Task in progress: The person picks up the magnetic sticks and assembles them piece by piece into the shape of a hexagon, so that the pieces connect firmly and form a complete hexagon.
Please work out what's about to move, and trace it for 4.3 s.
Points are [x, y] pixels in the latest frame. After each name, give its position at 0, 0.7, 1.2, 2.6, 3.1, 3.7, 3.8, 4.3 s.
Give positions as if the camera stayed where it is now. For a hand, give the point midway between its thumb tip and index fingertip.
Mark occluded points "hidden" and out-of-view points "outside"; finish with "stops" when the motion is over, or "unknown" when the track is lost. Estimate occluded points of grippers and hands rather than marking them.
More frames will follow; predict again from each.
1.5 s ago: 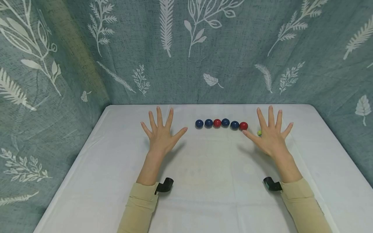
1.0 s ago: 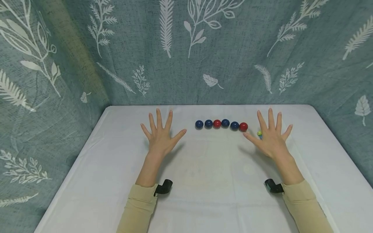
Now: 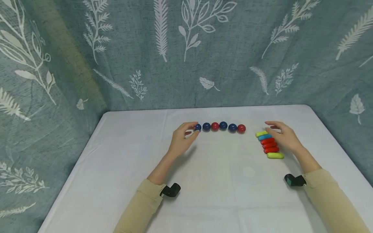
red magnetic ball: [241, 129] [241, 129] [241, 129] [235, 142] [216, 153] [195, 165] [192, 167] [189, 170]
yellow-green magnetic stick: [262, 133] [262, 133] [262, 133] [262, 133] [262, 133] [261, 134] [259, 133] [248, 135]
left hand: [191, 127] [224, 128] [237, 124] [230, 141] [213, 151] [193, 163] [190, 165] [187, 168]
right hand: [256, 125] [255, 129] [255, 129] [255, 130] [255, 130] [254, 131] [253, 131] [241, 134]

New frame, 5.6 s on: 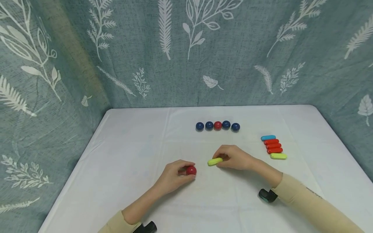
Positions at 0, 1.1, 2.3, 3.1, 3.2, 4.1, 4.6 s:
yellow-green magnetic stick: [215, 161] [204, 167] stops
dark blue magnetic ball: [235, 127] [235, 127] [235, 127] [224, 145] [221, 150] [215, 162] [215, 163]
right hand: [207, 161] [196, 167] [226, 126] [214, 144] [212, 150] [205, 161] [205, 162]

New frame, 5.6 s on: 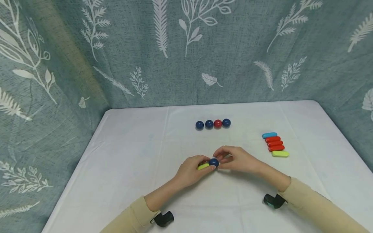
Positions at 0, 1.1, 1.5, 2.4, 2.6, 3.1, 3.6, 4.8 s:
dark blue magnetic ball: [214, 164] [212, 165] [211, 165] [208, 166] [206, 166] [203, 166] [202, 166] [197, 169]
light blue magnetic stick: [269, 135] [255, 137] [232, 153] [220, 164] [218, 164] [215, 165] [215, 165] [209, 168]
dark blue magnetic ball: [226, 123] [226, 123] [226, 123] [226, 123] [226, 123] [226, 123] [226, 123] [224, 145]
left hand: [205, 163] [203, 164] [202, 164] [202, 164] [204, 163] [204, 165] [204, 166] [199, 168]
right hand: [209, 159] [242, 137] [221, 153] [209, 164] [208, 164] [210, 147] [218, 123] [214, 145]

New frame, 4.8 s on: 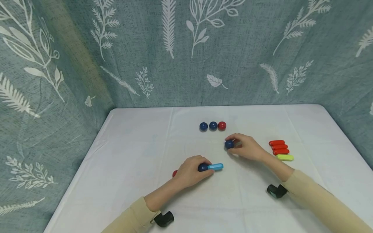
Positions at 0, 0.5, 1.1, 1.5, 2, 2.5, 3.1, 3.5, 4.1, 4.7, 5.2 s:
red magnetic ball: [175, 173] [172, 173] [173, 173] [173, 173] [174, 174] [170, 175] [168, 176] [168, 176] [166, 176] [160, 176] [160, 176]
yellow-green magnetic stick: hidden hidden hidden [183, 171] [184, 171] [181, 172] [178, 173] [178, 173] [177, 173] [173, 173] [173, 173]
dark blue magnetic ball: [203, 168] [200, 166] [200, 167] hidden hidden hidden hidden hidden hidden [185, 169] [185, 169]
light blue magnetic stick: [216, 167] [212, 165] [212, 165] [214, 164] [215, 165] [212, 166] [210, 166] [209, 166] [208, 166] hidden hidden
dark blue magnetic ball: [229, 144] [226, 158] [224, 163] [224, 162] [224, 163] [221, 164] [219, 165] [218, 164] [216, 164] [213, 163] [213, 164]
red magnetic stick: [277, 142] [277, 142] [277, 142] [277, 142] [277, 142] [274, 143] [251, 148] [233, 161] [229, 163] [224, 163] [224, 163]
left hand: [205, 167] [201, 165] [202, 165] [213, 162] [218, 161] [214, 163] [212, 163] [212, 163] [212, 162] stops
right hand: [219, 144] [215, 158] [214, 162] [217, 162] [242, 146] [257, 141] [238, 149] [220, 161] [218, 163] [218, 150] [216, 125]

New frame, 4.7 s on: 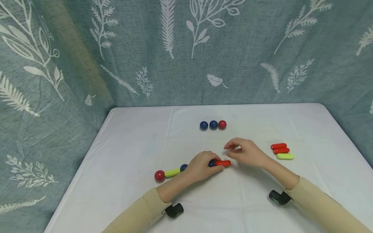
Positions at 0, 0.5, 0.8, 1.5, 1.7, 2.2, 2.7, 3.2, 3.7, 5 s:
red magnetic ball: [160, 175] [160, 175] [160, 175] [157, 177] [155, 177] [153, 177] [153, 177] [153, 177] [149, 177] [138, 180]
yellow-green magnetic stick: [173, 173] [173, 173] [173, 173] [170, 173] [167, 174] [166, 174] [166, 174] [166, 174] [163, 174] [151, 177]
dark blue magnetic ball: [184, 168] [184, 168] [184, 168] [181, 169] [179, 169] [178, 169] [178, 169] [178, 169] [175, 170] [164, 174]
light blue magnetic stick: hidden hidden hidden hidden hidden hidden [187, 167] [187, 167] [186, 167] [176, 171]
red magnetic stick: [223, 163] [223, 163] [223, 164] [221, 163] [218, 163] [216, 161] [218, 162] [220, 162] [217, 163] [213, 165]
red magnetic ball: [222, 124] [222, 124] [222, 125] [228, 142] [230, 150] [228, 159] [228, 160] [228, 160] [225, 162] [221, 163]
red magnetic stick: [279, 146] [279, 146] [279, 146] [279, 146] [279, 146] [279, 146] [279, 146] [279, 146] [276, 146] [233, 163]
left hand: [214, 164] [214, 163] [214, 164] [212, 164] [210, 163] [208, 162] [216, 160] [221, 159] [218, 160] [214, 162]
right hand: [218, 150] [215, 125] [214, 124] [218, 142] [220, 151] [217, 160] [219, 160] [243, 148] [259, 145] [220, 162]

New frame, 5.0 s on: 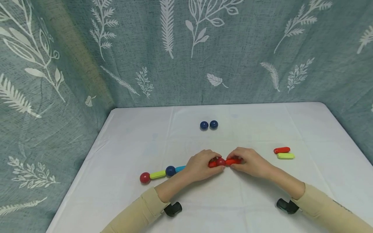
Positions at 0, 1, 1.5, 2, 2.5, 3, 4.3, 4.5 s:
red magnetic ball: [145, 178] [145, 178] [145, 178] [145, 178] [132, 181] stops
yellow-green magnetic stick: [158, 175] [158, 175] [158, 175] [158, 175] [145, 177] stops
dark blue magnetic ball: [171, 171] [171, 171] [171, 171] [171, 171] [158, 173] stops
light blue magnetic stick: [181, 168] [181, 168] [181, 168] [181, 168] [170, 170] stops
red magnetic stick: [213, 164] hidden hidden hidden hidden hidden [194, 164] hidden
red magnetic ball: [221, 162] [213, 162] [213, 163] [213, 163] [208, 161] stops
red magnetic stick: [233, 162] [225, 163] [225, 163] [224, 163] [219, 159] [219, 159] [224, 160] [221, 160]
dark blue magnetic ball: [214, 124] [214, 124] [214, 126] [226, 140] [233, 153] [231, 157] [234, 158] [234, 158]
left hand: [214, 161] [214, 162] [214, 163] [213, 162] [209, 159] [209, 159] [224, 156] [209, 156]
right hand: [220, 162] [211, 131] [205, 127] [215, 140] [221, 153] [219, 157] [227, 156] [221, 157]

